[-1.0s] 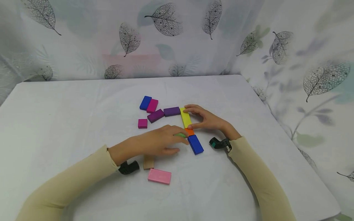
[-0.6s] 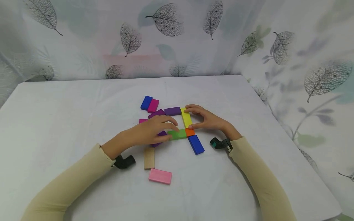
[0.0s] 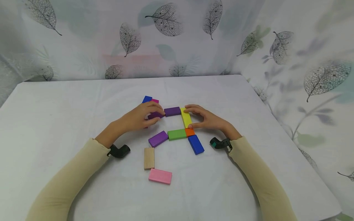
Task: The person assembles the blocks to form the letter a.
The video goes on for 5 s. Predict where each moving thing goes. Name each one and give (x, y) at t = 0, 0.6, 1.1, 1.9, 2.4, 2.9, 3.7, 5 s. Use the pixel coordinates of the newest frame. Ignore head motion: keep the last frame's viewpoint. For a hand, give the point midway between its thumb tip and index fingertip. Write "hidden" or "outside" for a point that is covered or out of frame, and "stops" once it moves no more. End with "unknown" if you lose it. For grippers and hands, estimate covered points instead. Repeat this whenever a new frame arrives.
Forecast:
blue rectangular block: (147, 99) (147, 99) (147, 99) (146, 103) (143, 104) (140, 104) (139, 108) (158, 124)
left hand: (163, 118) (149, 106) (147, 102) (148, 105) (145, 105) (142, 105) (142, 109) (162, 126)

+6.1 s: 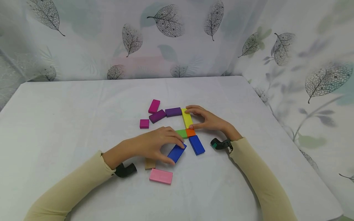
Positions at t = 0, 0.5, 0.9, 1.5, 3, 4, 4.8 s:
blue rectangular block: (176, 153) (179, 160) (183, 163) (185, 172) (184, 175) stops
left hand: (180, 157) (180, 164) (183, 163) (184, 173) (182, 172) (158, 131) (148, 127)

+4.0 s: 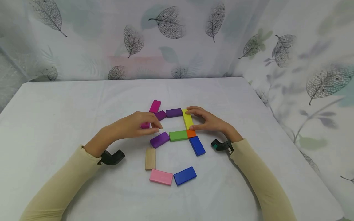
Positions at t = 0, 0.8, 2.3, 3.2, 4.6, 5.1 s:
small magenta square block: (145, 125) (145, 125) (149, 128) (169, 138) (193, 160) (197, 161)
left hand: (159, 132) (149, 127) (151, 130) (171, 141) (196, 162) (199, 164)

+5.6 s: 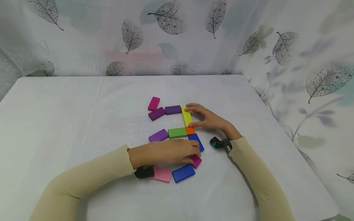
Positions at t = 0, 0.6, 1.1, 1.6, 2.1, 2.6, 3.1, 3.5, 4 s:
left hand: (198, 163) (197, 162) (197, 162) (191, 156) (182, 144) (174, 129) (166, 118) (160, 110) (156, 107)

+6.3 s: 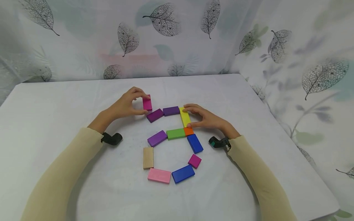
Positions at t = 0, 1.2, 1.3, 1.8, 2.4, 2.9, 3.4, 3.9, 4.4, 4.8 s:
magenta rectangular block: (147, 103) (165, 113) (166, 115) (178, 126) (189, 143) (195, 151) (199, 163) stops
left hand: (149, 106) (167, 117) (169, 119) (180, 130) (191, 147) (197, 156) (202, 166) (202, 167) (199, 160) (197, 162)

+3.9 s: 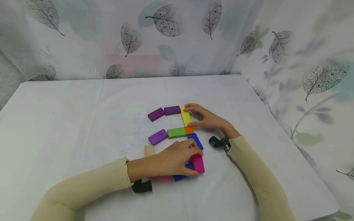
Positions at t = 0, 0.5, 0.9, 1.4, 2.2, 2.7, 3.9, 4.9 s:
magenta rectangular block: (199, 163) (199, 163) (199, 164) (208, 158) (210, 163) stops
left hand: (202, 166) (199, 158) (197, 161) (204, 156) (206, 161) (197, 160) (182, 160) (195, 160)

